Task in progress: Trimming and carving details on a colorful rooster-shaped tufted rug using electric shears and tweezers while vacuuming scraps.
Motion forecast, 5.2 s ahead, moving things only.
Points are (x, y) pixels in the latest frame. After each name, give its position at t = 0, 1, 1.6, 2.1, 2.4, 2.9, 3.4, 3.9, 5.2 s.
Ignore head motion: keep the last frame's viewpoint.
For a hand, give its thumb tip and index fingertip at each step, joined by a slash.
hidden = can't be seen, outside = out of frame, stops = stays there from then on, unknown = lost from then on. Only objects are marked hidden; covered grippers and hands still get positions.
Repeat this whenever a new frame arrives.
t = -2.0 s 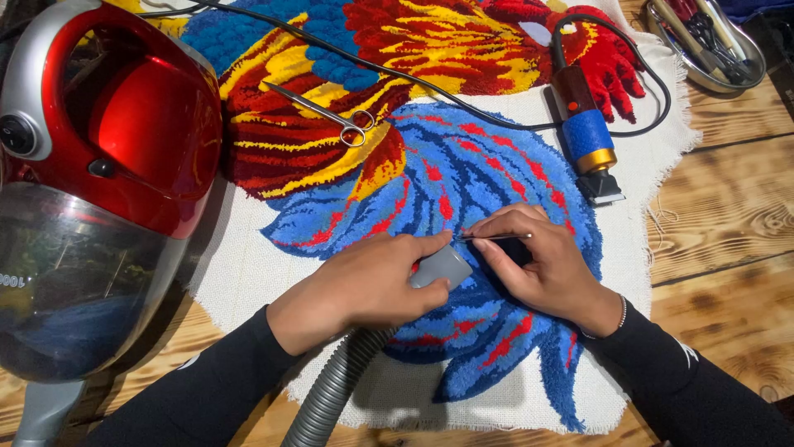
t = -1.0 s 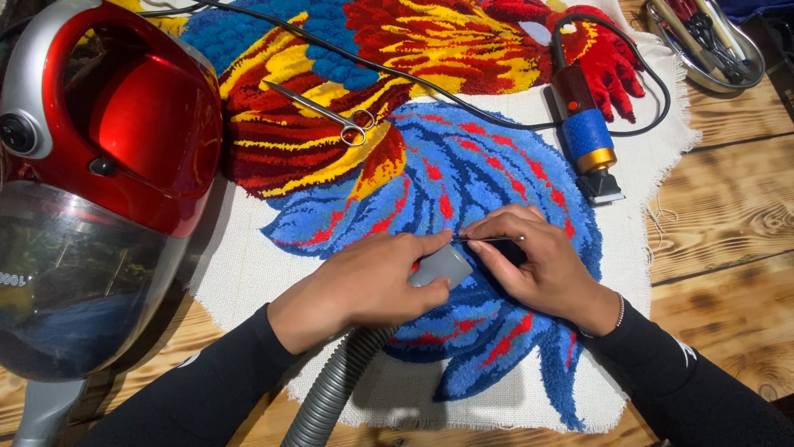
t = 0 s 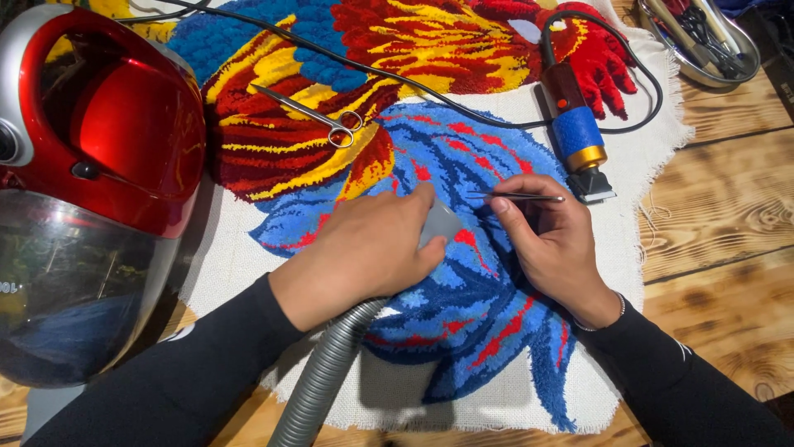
gray ribbed vacuum hose with nozzle: (349, 328) (328, 336) (328, 336) (328, 335) (328, 335) (328, 335) (328, 335) (344, 329) (322, 331)
metal tweezers: (517, 196) (483, 239) (501, 228) (484, 241) (489, 238) (491, 236) (503, 228) (531, 199) (487, 229)
left hand: (439, 244)/(420, 211) (417, 266)/(401, 237) (417, 266)/(401, 238) (418, 267)/(402, 238) (417, 267)/(402, 236) (418, 266)/(403, 237) (418, 267)/(400, 240) (441, 242)/(423, 206) (419, 267)/(403, 237)
right hand: (497, 207)/(498, 190) (469, 255)/(465, 238) (482, 239)/(481, 230) (468, 255)/(464, 240) (474, 250)/(471, 240) (471, 251)/(470, 238) (480, 240)/(481, 231) (507, 205)/(514, 193) (466, 243)/(467, 232)

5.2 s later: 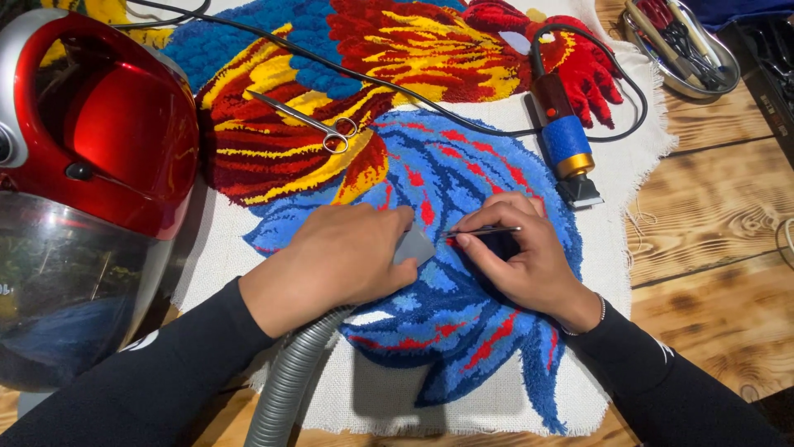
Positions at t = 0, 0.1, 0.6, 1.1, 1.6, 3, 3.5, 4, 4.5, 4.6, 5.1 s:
metal tweezers: (480, 231) (478, 238) (474, 241) (476, 240) (484, 235) (474, 245) (488, 238) (474, 246) (486, 236) (478, 241) (496, 237)
right hand: (460, 244)/(461, 234) (458, 252)/(456, 240) (458, 256)/(453, 243) (458, 254)/(456, 242) (466, 247)/(465, 240) (458, 256)/(455, 245) (470, 250)/(466, 240) (458, 259)/(453, 248) (467, 246)/(467, 239) (460, 253)/(458, 244) (474, 245)/(475, 239)

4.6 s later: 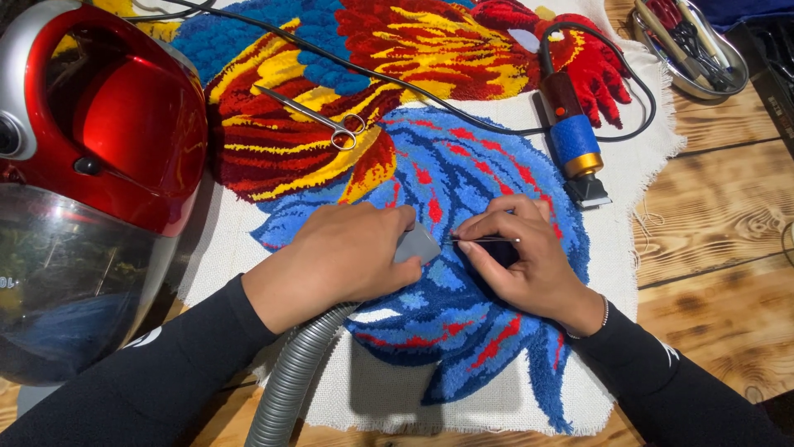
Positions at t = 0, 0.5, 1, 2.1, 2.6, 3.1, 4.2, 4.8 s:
gray ribbed vacuum hose with nozzle: (319, 328) (319, 327) (319, 329) (319, 328) (319, 329) (318, 329) (323, 342) (351, 293)
metal tweezers: (481, 240) (500, 236) (478, 244) (492, 238) (476, 244) (490, 236) (523, 199) (540, 188)
left hand: (416, 268)/(403, 235) (416, 270)/(401, 237) (417, 270)/(404, 235) (418, 270)/(403, 233) (418, 270)/(405, 233) (416, 269)/(404, 233) (422, 272)/(406, 244) (443, 221)/(426, 189)
right hand: (463, 252)/(462, 242) (477, 244)/(479, 237) (460, 255)/(458, 246) (470, 249)/(469, 239) (462, 255)/(456, 244) (467, 245)/(470, 239) (496, 204)/(502, 189) (516, 195)/(516, 180)

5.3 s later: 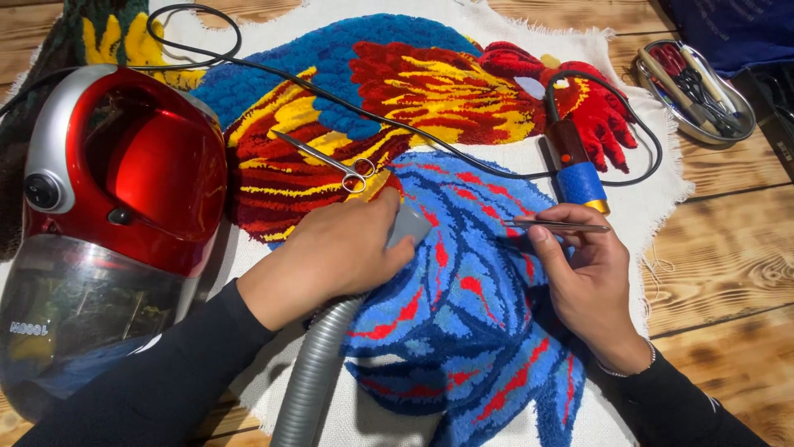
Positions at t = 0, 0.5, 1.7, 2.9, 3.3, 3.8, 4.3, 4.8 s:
gray ribbed vacuum hose with nozzle: (334, 322) (350, 324) (376, 317) stops
metal tweezers: (555, 225) (486, 200) (479, 208) (476, 211) (480, 208) (475, 212) (489, 206) (491, 206)
left hand: (408, 243)/(387, 215) (424, 256)/(407, 226) (417, 278)/(430, 213) stops
right hand: (536, 233)/(542, 214) (467, 212)/(473, 194) (461, 219)/(463, 208) (459, 221)/(462, 211) (461, 218)/(466, 209) (460, 222)/(463, 212) (466, 215)/(472, 205) (468, 215)/(474, 205)

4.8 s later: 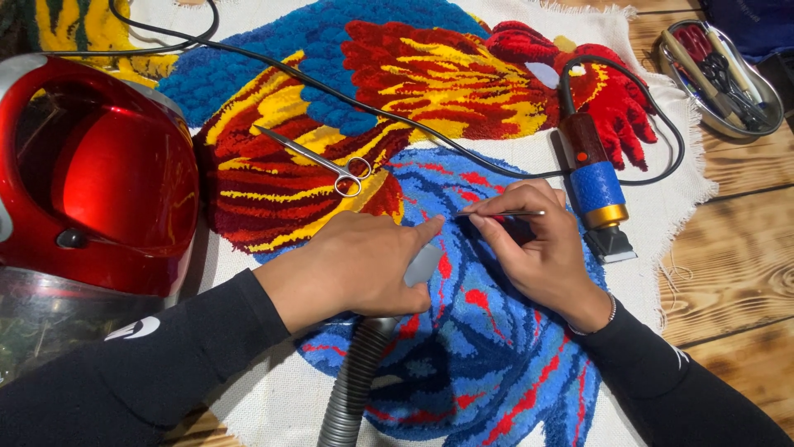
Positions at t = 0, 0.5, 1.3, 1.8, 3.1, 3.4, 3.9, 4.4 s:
gray ribbed vacuum hose with nozzle: (371, 337) (384, 328) stops
metal tweezers: (500, 214) (519, 191) (510, 194) (494, 205) (503, 211) (524, 202) (506, 210) (505, 210)
left hand: (418, 298)/(431, 221) (431, 264)/(413, 204) (425, 263)/(399, 231) (432, 263)/(404, 231) (435, 271)/(409, 233) stops
right hand: (475, 223)/(482, 212) (494, 200)/(505, 185) (486, 208)/(492, 195) (474, 218)/(478, 206) (482, 225)/(488, 216) (499, 215)/(508, 201) (483, 223)/(489, 215) (482, 223)/(489, 214)

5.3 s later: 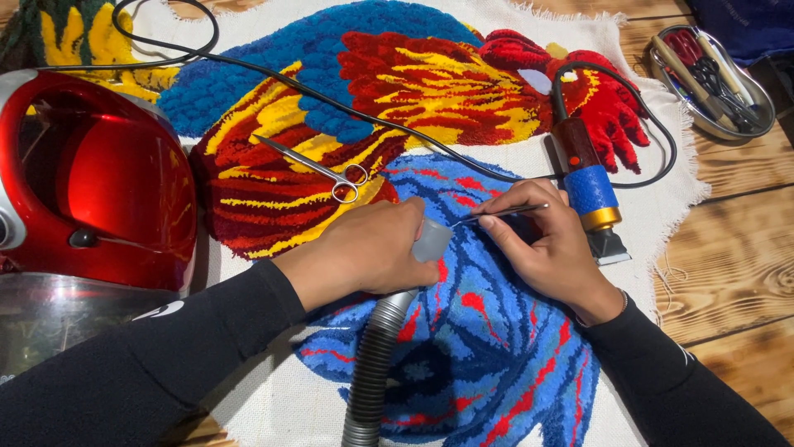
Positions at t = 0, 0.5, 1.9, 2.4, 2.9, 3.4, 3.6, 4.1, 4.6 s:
gray ribbed vacuum hose with nozzle: (381, 327) (381, 327) (415, 333) (406, 325) (389, 333) (383, 332) (389, 335) stops
metal tweezers: (500, 214) (519, 206) (542, 186) (555, 183) (534, 238) (526, 245) (525, 245) (531, 245) (541, 242)
left hand: (432, 277)/(409, 236) (432, 276)/(408, 235) (471, 297)/(442, 249) (463, 264)/(438, 225) (454, 289)/(435, 246) (449, 285)/(432, 239) (456, 289)/(439, 247) stops
right hand: (482, 224)/(489, 216) (494, 217)/(501, 207) (516, 193)/(528, 178) (526, 187)/(539, 173) (513, 247)/(515, 236) (504, 255)/(506, 244) (506, 256)/(509, 246) (509, 256)/(513, 247) (516, 251)/(525, 242)

